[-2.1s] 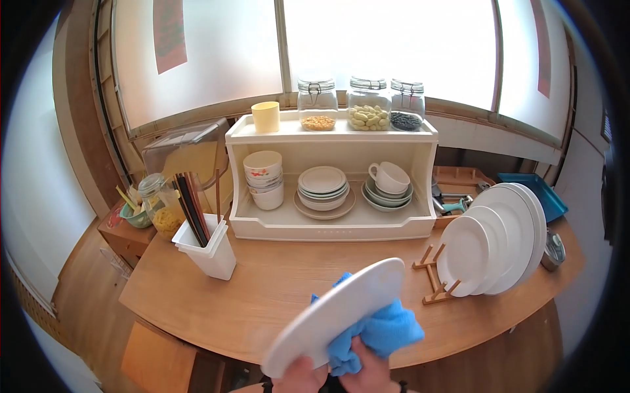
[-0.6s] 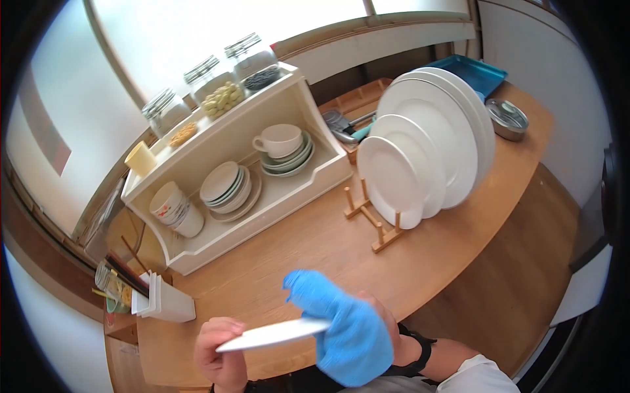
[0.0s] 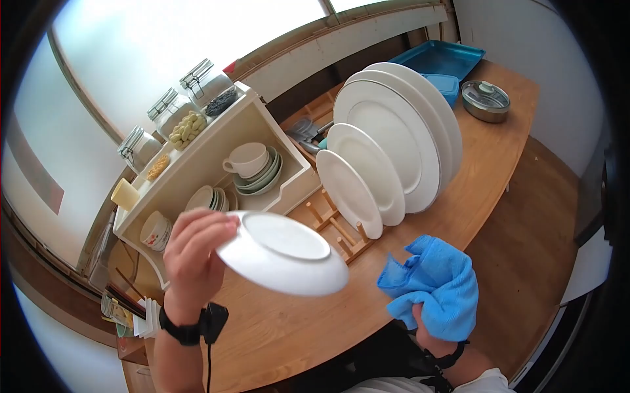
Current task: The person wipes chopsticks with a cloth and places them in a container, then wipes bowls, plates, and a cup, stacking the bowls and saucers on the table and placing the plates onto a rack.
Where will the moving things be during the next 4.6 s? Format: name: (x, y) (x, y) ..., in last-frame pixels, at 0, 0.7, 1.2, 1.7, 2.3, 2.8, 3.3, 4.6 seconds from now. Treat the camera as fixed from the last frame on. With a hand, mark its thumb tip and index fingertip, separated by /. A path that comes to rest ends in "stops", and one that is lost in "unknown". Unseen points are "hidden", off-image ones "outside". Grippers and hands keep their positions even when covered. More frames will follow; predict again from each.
blue cloth: (435, 285) (404, 315) (401, 316) (404, 312) (372, 294) (245, 258) (217, 312) (194, 274)
small white plate: (281, 253) (325, 220) (333, 206) stops
small white plate: (348, 194) (348, 194) (348, 194) (369, 215) (284, 292) (230, 280) (214, 276) (224, 288)
left hand: (231, 237)/(234, 226) (299, 198)/(312, 188) (315, 165)/(324, 151) (335, 189)/(355, 192) (235, 308)/(235, 285) (188, 295)/(205, 277) (181, 292)/(198, 276) (182, 294)/(199, 275)
right hand: (415, 296)/(422, 256) (384, 311)/(386, 303) (386, 311)/(385, 304) (394, 305)/(390, 293) (317, 308)/(315, 273) (251, 295)/(239, 266) (244, 328)/(209, 307) (221, 289)/(186, 264)

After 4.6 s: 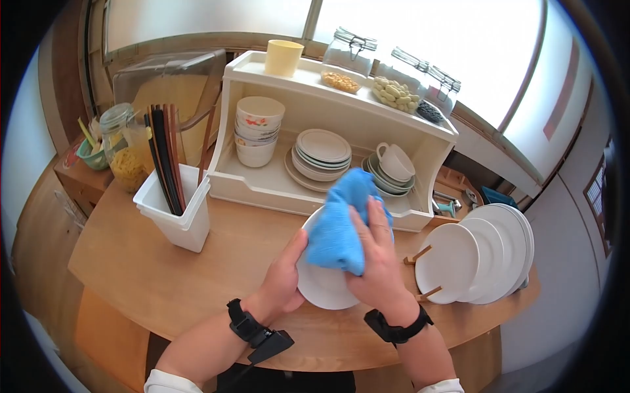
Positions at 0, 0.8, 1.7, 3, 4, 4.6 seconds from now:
blue cloth: (342, 224) (374, 253) (440, 247) (446, 290) (421, 299) (469, 348)
small white plate: (338, 255) (325, 229) (370, 232) (382, 288) (373, 273) (444, 323)
left hand: (304, 230)/(333, 226) (292, 257)/(297, 223) (325, 249)/(328, 210) (328, 331)/(338, 278) (356, 328)/(349, 280) (453, 311)/(477, 310)
right hand: (354, 260)/(356, 212) (361, 254)/(357, 240) (413, 251)/(415, 233) (429, 302)/(432, 275) (408, 314)/(399, 297) (450, 350)/(465, 322)

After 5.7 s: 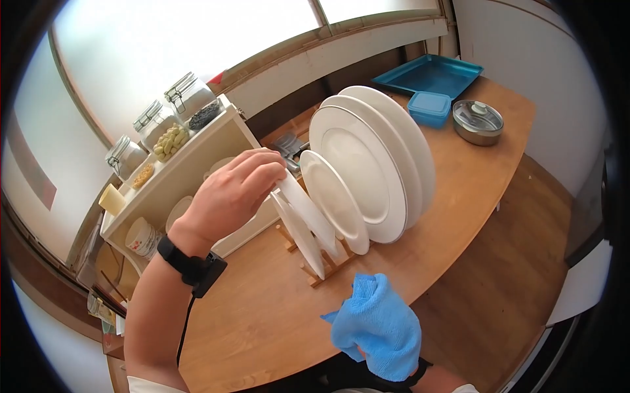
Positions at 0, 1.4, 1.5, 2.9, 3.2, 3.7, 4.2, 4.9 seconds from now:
blue cloth: (377, 326) (364, 330) (361, 331) (161, 289) (152, 298) (175, 313) (153, 307) (166, 275)
small white plate: (310, 216) (295, 212) stops
medium white plate: (335, 201) (349, 219) (347, 218) (190, 293) (184, 296) (173, 295) (173, 300) (184, 304)
left hand: (276, 182)/(281, 172) (326, 186)/(345, 189) (316, 186)/(337, 191) (169, 312)/(181, 298) (158, 310)/(168, 294) (151, 312)/(163, 295) (143, 316)/(157, 296) (157, 313)/(169, 299)
right hand: (347, 332)/(353, 315) (345, 331)/(347, 322) (347, 333)/(348, 323) (188, 306)/(152, 275) (179, 309)/(144, 291) (199, 323)/(172, 309) (176, 317)/(153, 306) (178, 283)/(160, 267)

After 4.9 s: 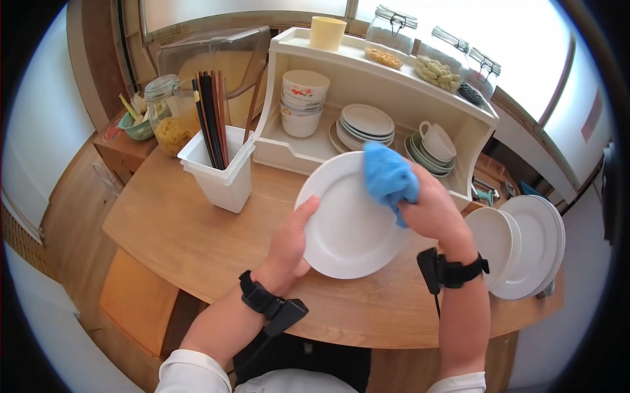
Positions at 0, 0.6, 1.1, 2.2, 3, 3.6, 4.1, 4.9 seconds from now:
blue cloth: (389, 179) (393, 235) (385, 257) (457, 264) (475, 269) (464, 278) (438, 294) (474, 269)
medium white plate: (352, 215) (352, 182) (379, 178) (387, 233) (399, 257) (387, 279) (384, 251) (389, 277)
left hand: (312, 196)/(333, 191) (300, 207)/(310, 184) (339, 241)/(349, 206) (333, 257)/(342, 223) (341, 292)/(360, 251) (316, 288)/(344, 250) (323, 304)/(337, 261) (319, 291)/(332, 259)
right hand: (399, 201)/(391, 164) (385, 229)/(377, 216) (380, 248)/(368, 231) (444, 288)/(445, 247) (458, 283)/(458, 256) (441, 294)/(448, 261) (423, 299)/(420, 272) (435, 309)/(443, 290)

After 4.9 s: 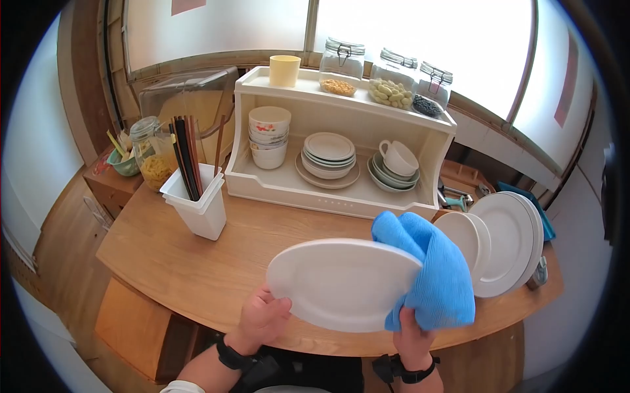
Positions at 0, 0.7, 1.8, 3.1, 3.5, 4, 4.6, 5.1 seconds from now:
blue cloth: (433, 270) (423, 305) (334, 275) (470, 349) (491, 348) (473, 347) (467, 341) (465, 342)
medium white plate: (345, 285) (346, 281) (268, 294) (452, 323) (549, 250) (515, 255) (498, 259) (498, 250)
left hand: (280, 299)/(291, 271) (282, 278)/(300, 261) (285, 276)/(309, 276) (452, 292)/(478, 275) (533, 205)/(553, 202) (511, 216)/(516, 216) (497, 224)/(500, 225) (520, 214)/(529, 217)
right hand: (398, 312)/(404, 293) (388, 339)/(396, 317) (320, 333)/(339, 280) (470, 357)/(473, 323) (474, 371)/(485, 356) (462, 366)/(469, 355) (455, 360)/(464, 347) (453, 358)/(465, 345)

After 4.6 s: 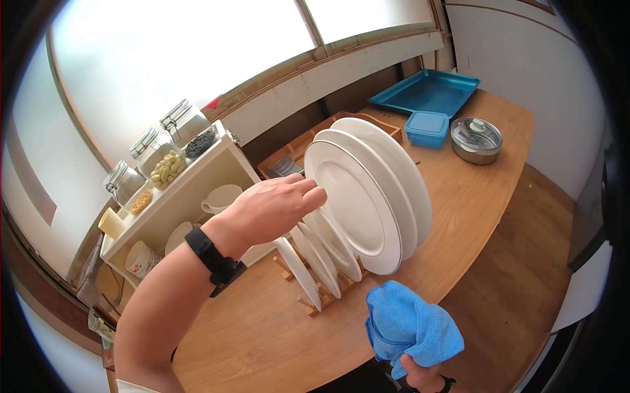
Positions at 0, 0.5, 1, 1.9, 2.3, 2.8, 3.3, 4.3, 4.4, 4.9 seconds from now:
blue cloth: (411, 327) (408, 329) (405, 335) (389, 344) (345, 363) (171, 339) (157, 326) (142, 310) (152, 298) (130, 322)
medium white plate: (336, 244) (324, 235) stops
large silver-rimmed white plate: (353, 206) (353, 206) (360, 210) (230, 245) (197, 309) (201, 317) (181, 313) (177, 319) (172, 318) (185, 317)
left hand: (305, 203)/(310, 199) (306, 172)/(326, 157) (355, 187)/(368, 167) (138, 224)/(118, 202) (143, 334)/(146, 314) (161, 335)/(171, 325) (144, 335)/(157, 320) (139, 337)/(151, 323) (136, 338)/(148, 324) (142, 338)/(155, 324)
right hand: (401, 360)/(414, 334) (397, 360)/(413, 331) (396, 366)/(409, 336) (381, 369)/(400, 341) (339, 385)/(360, 357) (197, 361)/(163, 339) (182, 349)/(160, 336) (160, 324)/(141, 310) (172, 318)/(153, 301) (144, 327)/(129, 314)

